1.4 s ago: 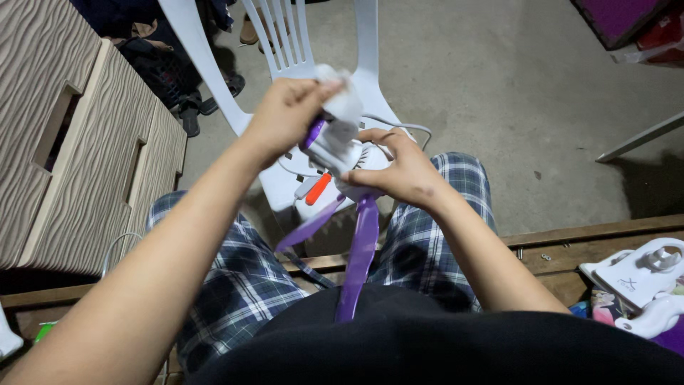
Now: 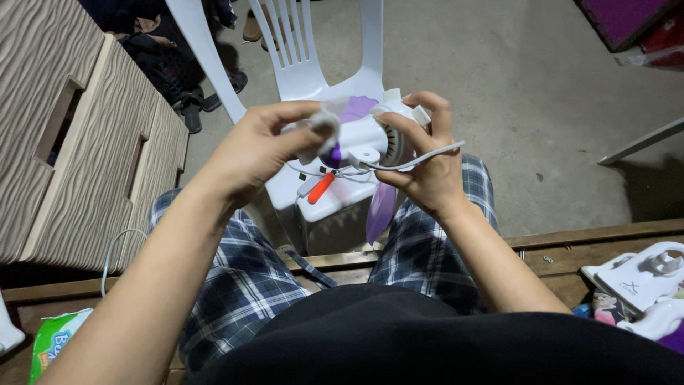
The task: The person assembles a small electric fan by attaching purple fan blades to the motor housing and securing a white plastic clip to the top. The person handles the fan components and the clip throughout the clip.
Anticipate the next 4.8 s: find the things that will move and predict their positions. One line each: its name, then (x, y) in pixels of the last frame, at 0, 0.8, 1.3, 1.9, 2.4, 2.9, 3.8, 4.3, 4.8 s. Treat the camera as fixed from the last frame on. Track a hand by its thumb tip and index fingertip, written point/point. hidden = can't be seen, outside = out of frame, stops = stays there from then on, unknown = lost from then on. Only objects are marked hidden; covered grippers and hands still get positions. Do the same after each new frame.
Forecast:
white fan motor with purple cap and two blades: (374, 137) (357, 133) (348, 110) (355, 114) (360, 119) (352, 148) (353, 120) (352, 119) (368, 111)
white wet wipe: (318, 130) (334, 149) (331, 134) (309, 135) (290, 121) (346, 122) (352, 154) (353, 136) (306, 138)
left hand: (320, 136)/(328, 112) (339, 142)/(345, 155) (329, 134)/(332, 126) (316, 138)/(324, 135) (302, 136)/(295, 127) (341, 149)/(363, 137) (318, 186)/(366, 145) (328, 177)/(376, 131) (299, 154)/(315, 136)
right hand: (375, 175)/(382, 116) (361, 164)/(428, 102) (375, 147)/(346, 141) (382, 137)/(344, 140) (390, 139)/(372, 141) (361, 161)/(354, 160) (418, 129)/(360, 140) (414, 133)/(358, 145) (437, 123)/(361, 130)

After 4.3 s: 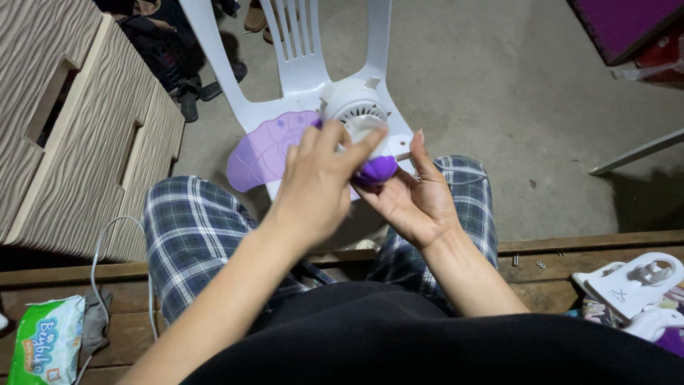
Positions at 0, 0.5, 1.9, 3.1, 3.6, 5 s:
white fan motor with purple cap and two blades: (361, 118) (378, 110) (348, 157) (348, 171) (343, 177) (367, 178)
white wet wipe: (363, 134) (316, 133) (317, 138) (324, 165) (318, 152) (369, 151)
left hand: (336, 173)/(386, 130) (308, 149)/(325, 132) (328, 150)/(335, 111) (333, 165)/(344, 138) (323, 114)/(319, 103) (359, 147)/(369, 132)
right hand: (423, 135)/(365, 144) (447, 126)/(370, 128) (388, 153)/(374, 172) (363, 164)/(355, 183) (365, 159)/(382, 191) (388, 169)/(357, 185)

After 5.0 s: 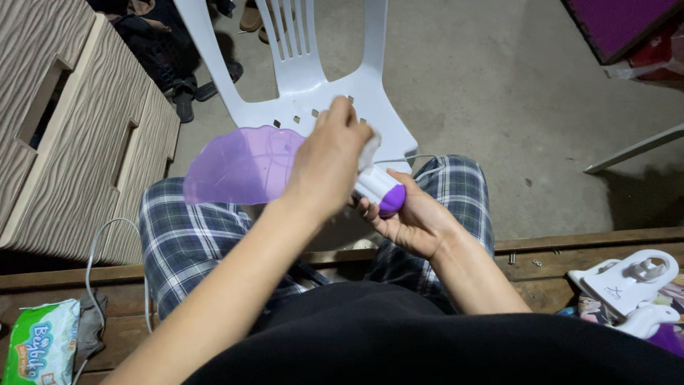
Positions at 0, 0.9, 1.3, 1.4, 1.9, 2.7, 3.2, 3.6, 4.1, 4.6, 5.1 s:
white fan motor with purple cap and two blades: (367, 176) (362, 153) (386, 139) (390, 141) (375, 149) (356, 161) (355, 164) (365, 173) (360, 180) (351, 169) (348, 163)
white wet wipe: (369, 150) (338, 176) (332, 212) (331, 185) (339, 155) (325, 164) (337, 158) (339, 157) (341, 156) (343, 156) (303, 169)
left hand: (358, 145)/(369, 130) (337, 178)/(339, 165) (318, 193)/(322, 184) (310, 166)/(320, 170) (348, 160)/(345, 131) (331, 160)/(337, 146) (335, 165)/(338, 155) (355, 155)/(361, 149) (342, 164)/(370, 99) (333, 183)/(331, 146) (330, 191)/(326, 169)
right hand: (388, 168)/(356, 184) (397, 167)/(356, 170) (419, 153)/(375, 157) (420, 152)/(378, 154) (412, 155)/(377, 157) (387, 160)/(367, 152) (376, 167)/(366, 149) (370, 177)/(359, 183) (381, 174)/(360, 193) (389, 170)/(367, 180) (388, 171)/(359, 177)

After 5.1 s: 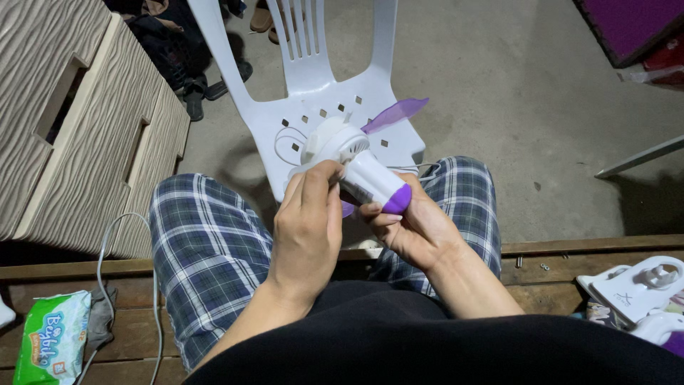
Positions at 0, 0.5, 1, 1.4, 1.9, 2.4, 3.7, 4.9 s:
white fan motor with purple cap and two blades: (355, 163) (358, 159) (393, 144) (401, 151) (406, 156) (437, 182) (399, 234) (383, 159)
white wet wipe: (312, 167) (331, 181) (318, 207) (311, 188) (277, 159) (289, 115) (379, 107) (320, 231)
left hand: (338, 189)/(335, 167) (331, 193)/(330, 174) (302, 202)/(295, 180) (288, 180)/(292, 150) (242, 149)/(263, 131) (271, 121)/(286, 108) (353, 131)/(384, 114) (331, 183)/(343, 196)
right hand: (395, 171)/(366, 176) (398, 176)/(365, 177) (418, 164)/(377, 159) (423, 171)/(380, 168) (428, 172)/(379, 167) (454, 175)/(403, 173) (430, 203)/(412, 217) (421, 168)/(389, 167)

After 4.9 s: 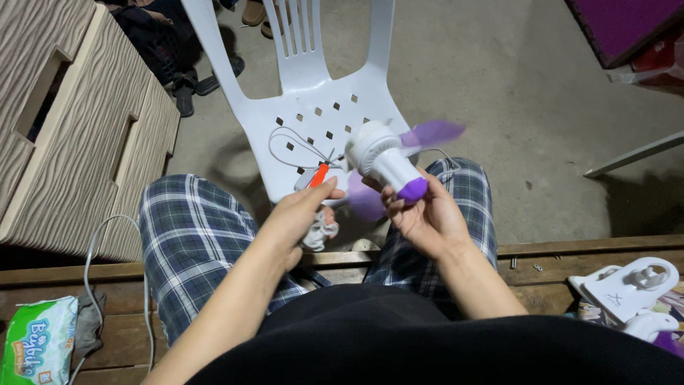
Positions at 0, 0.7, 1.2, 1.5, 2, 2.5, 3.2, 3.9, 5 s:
white fan motor with purple cap and two blades: (384, 158) (391, 104) (362, 77) (348, 77) (350, 88) stops
white wet wipe: (318, 230) (323, 213) (286, 204) (278, 201) (278, 191) (324, 143) (531, 200) (564, 275) (564, 275)
left hand: (330, 182)/(342, 195) (329, 185)/(336, 193) (291, 186)/(297, 191) (280, 187)/(285, 190) (275, 175)/(284, 180) (299, 127)/(315, 137) (440, 158)/(450, 164) (497, 190)/(502, 194) (476, 185)/(482, 187)
right hand: (421, 167)/(388, 165) (425, 101)/(380, 112) (389, 68)/(357, 80) (369, 59)/(341, 83) (378, 79)/(357, 103) (328, 162)/(340, 147) (527, 201)/(522, 192) (630, 293)/(598, 299) (643, 351)/(642, 365)

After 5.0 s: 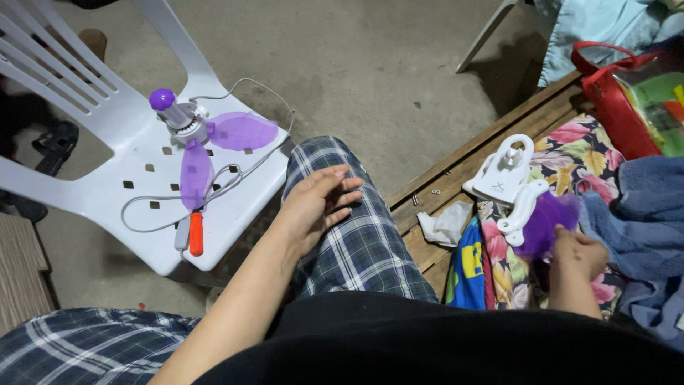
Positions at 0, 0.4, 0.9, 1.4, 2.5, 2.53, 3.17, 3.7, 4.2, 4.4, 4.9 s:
white fan motor with purple cap and two blades: (183, 120) (183, 120) (183, 120) (183, 120) (183, 120) (183, 120) (198, 143) (186, 119) (178, 81) (191, 62) (223, 102)
translucent purple fan blade: (548, 222) (557, 224) (609, 224) (374, 162) (121, 202) (118, 201) (112, 215) (110, 224) (95, 263) (107, 259) (110, 218)
left hand: (337, 174)/(348, 169) (335, 174)/(347, 170) (338, 175)/(349, 170) (299, 144)/(289, 118) (156, 201)/(127, 185) (150, 201)/(124, 189) (134, 204)/(128, 206) (112, 202)/(137, 198) (88, 204)/(148, 205) (91, 219)/(137, 215) (69, 159)/(154, 148)
right hand: (557, 225)/(562, 236) (551, 238)/(560, 252) (613, 241)/(624, 241) (402, 162)/(402, 150) (207, 153)/(209, 130) (205, 148)/(207, 125) (190, 142)/(195, 113) (187, 117)/(196, 91) (215, 88)/(228, 69) (234, 86)/(232, 73) (277, 147)/(242, 127)

